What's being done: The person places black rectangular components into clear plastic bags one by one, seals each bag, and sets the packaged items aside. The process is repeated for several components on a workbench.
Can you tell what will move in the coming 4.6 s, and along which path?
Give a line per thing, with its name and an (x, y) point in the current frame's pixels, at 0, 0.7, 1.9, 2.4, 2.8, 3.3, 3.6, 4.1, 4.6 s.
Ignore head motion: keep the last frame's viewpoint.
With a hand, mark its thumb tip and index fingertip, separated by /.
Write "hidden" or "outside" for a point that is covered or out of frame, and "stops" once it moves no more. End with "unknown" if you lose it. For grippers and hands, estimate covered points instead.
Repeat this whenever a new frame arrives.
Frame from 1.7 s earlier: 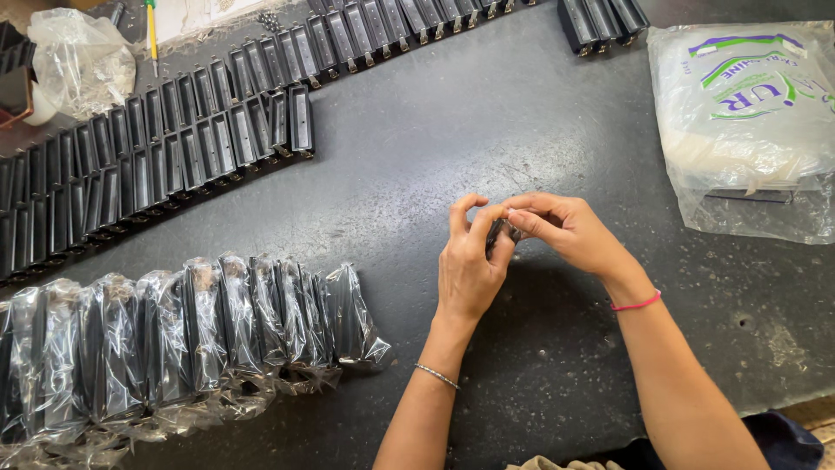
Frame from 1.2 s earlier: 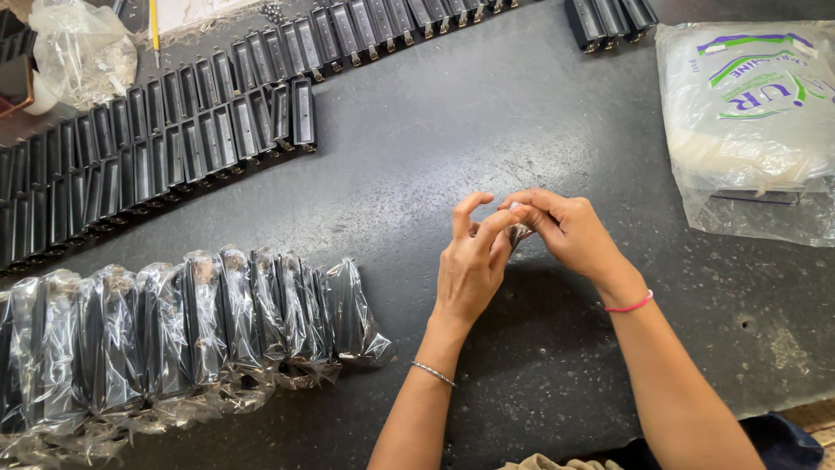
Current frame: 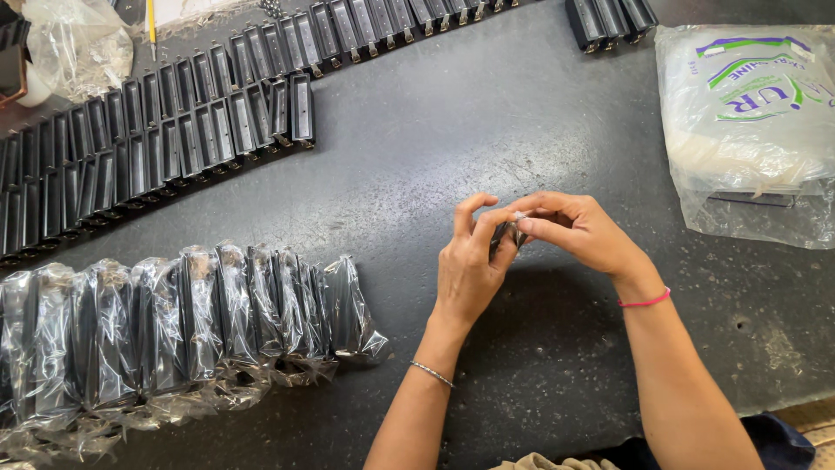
black component wrapped in clear plastic: (509, 234) (510, 232) (490, 250) (324, 289) (318, 285) (345, 301) stops
black rectangular component: (634, 13) (634, 13) (634, 13) (634, 13) (634, 13) (634, 13) (634, 13) (634, 13) outside
black rectangular component: (611, 17) (611, 17) (611, 17) (611, 17) (611, 17) (611, 17) (611, 17) (611, 17) outside
black rectangular component: (586, 21) (586, 21) (586, 21) (586, 21) (586, 21) (586, 21) (586, 21) (586, 21) (573, 3)
left hand: (512, 231)/(509, 213) (509, 232)/(511, 206) (504, 284)/(468, 235) (337, 302)/(306, 272) (330, 287)/(297, 268) (440, 288)/(403, 247) (502, 214)/(481, 187) (472, 175)/(470, 162) (474, 176)/(477, 168)
right hand: (524, 223)/(508, 215) (521, 218)/(506, 215) (512, 223)/(492, 226) (508, 230)/(494, 233) (506, 214)/(491, 217) (507, 227)/(497, 232) (535, 255)/(526, 251) (553, 90)/(575, 48) (560, 33)/(567, 15)

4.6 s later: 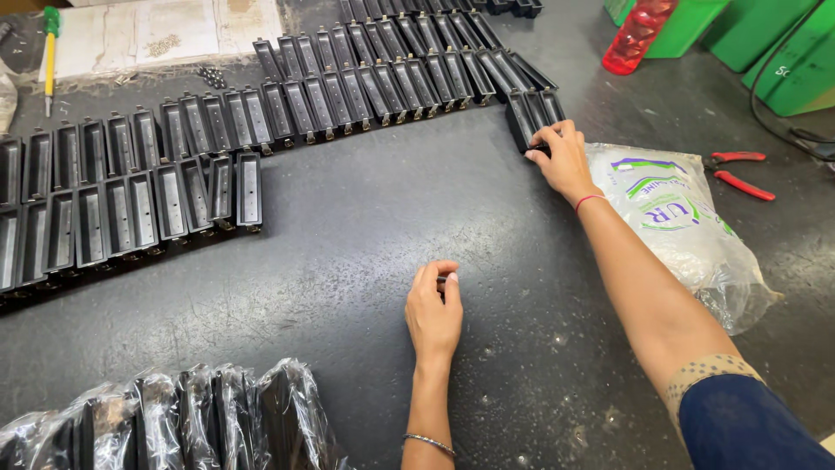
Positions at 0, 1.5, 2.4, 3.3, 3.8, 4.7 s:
black rectangular component: (552, 111) (533, 302) stops
black rectangular component: (536, 115) (510, 305) stops
black rectangular component: (521, 120) (487, 307) stops
black rectangular component: (249, 191) (242, 175) (351, 214) (465, 318) stops
black rectangular component: (221, 189) (211, 187) (316, 235) (443, 336) stops
black rectangular component: (196, 196) (182, 202) (294, 252) (423, 359) (435, 362) (435, 362)
left hand: (450, 276)/(451, 268) (325, 288)/(318, 288) (283, 301)/(263, 294) (432, 289)/(423, 271) (418, 276)/(413, 268) (401, 268)/(404, 262)
right hand: (518, 148)/(524, 134) (193, 257)/(167, 220) (337, 280)/(332, 281) (504, 391)/(490, 358) (683, 348)/(679, 335) (731, 283)/(735, 263)

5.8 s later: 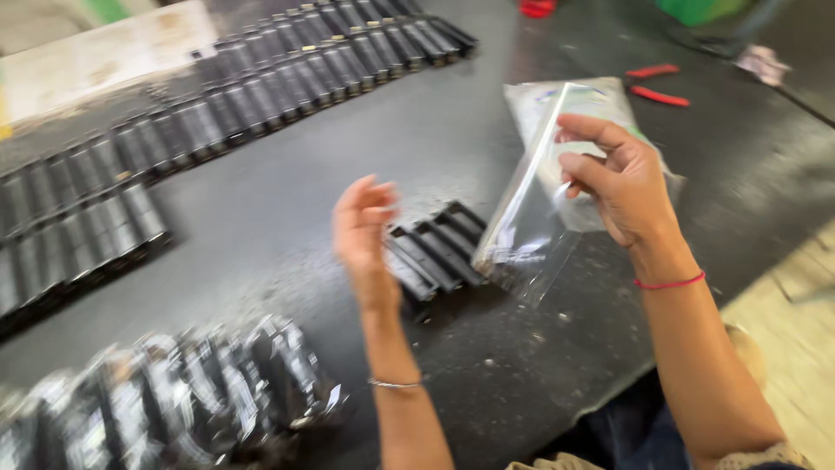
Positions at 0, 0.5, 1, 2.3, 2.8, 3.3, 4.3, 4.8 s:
small clear plastic bag: (535, 209) (387, 254) (393, 267) (427, 332) (371, 316) (391, 357) (475, 190) (393, 220)
left hand: (378, 208)/(368, 182) (344, 254)/(340, 237) (340, 248)/(298, 225) (354, 239)/(361, 257) (340, 250)/(356, 264) (361, 241)/(371, 271) (488, 267)/(425, 215) (384, 243)/(373, 228)
right hand: (568, 161)/(564, 125) (419, 196)/(425, 187) (410, 219)/(408, 229) (408, 234)/(404, 248) (415, 225)/(416, 252) (409, 330)/(387, 341) (450, 198)/(473, 135) (395, 251)/(387, 195)

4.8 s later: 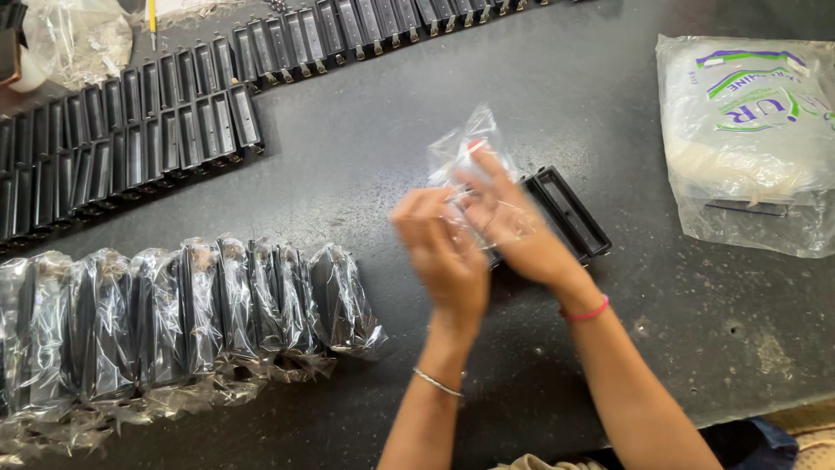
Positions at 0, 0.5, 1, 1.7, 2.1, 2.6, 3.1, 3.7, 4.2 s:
small clear plastic bag: (472, 176) (403, 207) (408, 200) (397, 193) (400, 192) (401, 194) (400, 198) (467, 154) (533, 126)
black rectangular component: (573, 211) (573, 211) (572, 209) (575, 208) (605, 171) (606, 159) (492, 208) (473, 161) (547, 122)
left hand: (456, 201)/(448, 182) (417, 216)/(423, 189) (390, 185)/(384, 170) (374, 188)/(368, 172) (375, 186)/(372, 171) (380, 189)/(374, 172) (419, 194)/(415, 167) (507, 219)/(521, 189) (440, 192)/(445, 194)
right hand: (467, 212)/(474, 146) (487, 215)/(477, 174) (565, 215)/(578, 190) (579, 217)/(587, 178) (623, 173)/(627, 162) (603, 179)/(625, 154) (514, 208)/(491, 206) (490, 185)/(470, 160) (542, 168)/(545, 114)

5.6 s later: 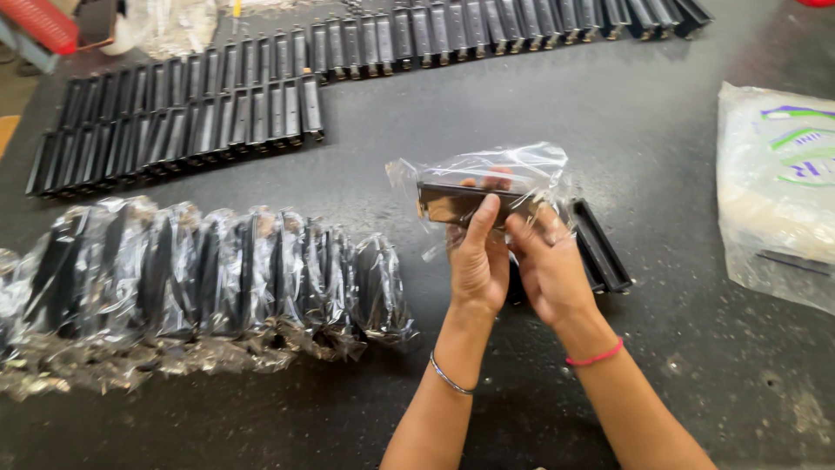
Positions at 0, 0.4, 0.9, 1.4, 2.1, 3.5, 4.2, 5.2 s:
small clear plastic bag: (480, 193) (613, 185) (604, 326) (626, 365) (606, 396) (617, 383) (603, 397) (615, 403)
black rectangular component: (472, 205) (595, 210) (609, 329) (629, 366) (616, 394) (606, 389) (596, 404) (602, 408)
left hand: (492, 203)/(473, 181) (467, 194)/(471, 175) (581, 255)/(577, 251) (615, 357)/(608, 346) (603, 400)/(593, 360) (627, 381)/(613, 361) (603, 390)/(588, 376) (622, 396)/(612, 391)
right hand: (514, 223)/(514, 202) (631, 190)/(622, 177) (642, 301)/(628, 278) (647, 351)/(623, 327) (641, 354)/(623, 351) (643, 381)/(631, 344) (621, 389)/(617, 361) (632, 399)/(617, 376)

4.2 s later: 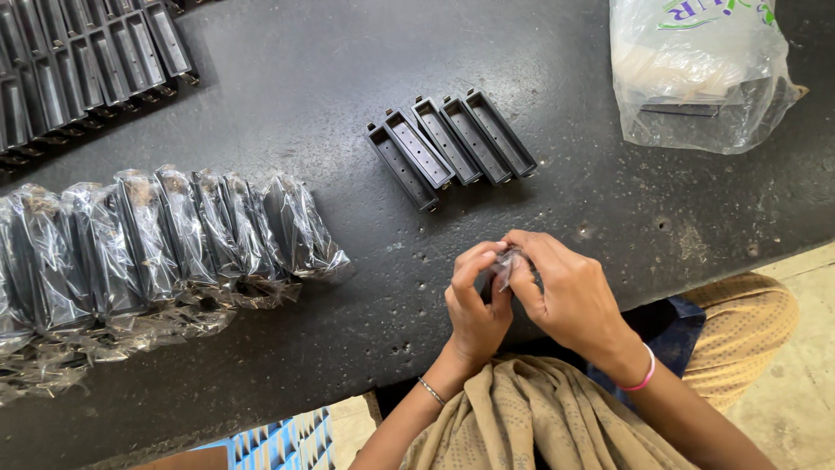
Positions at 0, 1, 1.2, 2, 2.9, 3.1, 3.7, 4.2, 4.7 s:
small clear plastic bag: (502, 272) (511, 274) (509, 272) (506, 269) (497, 287) (499, 287) (499, 292) stops
black rectangular component: (497, 279) (501, 282) (498, 278) (496, 277) (498, 289) (502, 290) (504, 295) (501, 297) (497, 299)
left hand: (506, 266)/(485, 257) (516, 267)/(506, 264) (517, 269)/(498, 252) (508, 264)/(501, 262) (475, 260)/(478, 255) (482, 258)/(480, 255) (478, 274)/(482, 254) (476, 272)/(474, 263) (461, 278)/(461, 267)
right hand: (515, 261)/(511, 237) (525, 267)/(512, 250) (526, 269)/(512, 249) (521, 276)/(523, 253) (489, 287)/(477, 255) (488, 285)/(483, 261) (486, 300)/(487, 262) (486, 304)/(487, 263) (491, 299)/(491, 267)

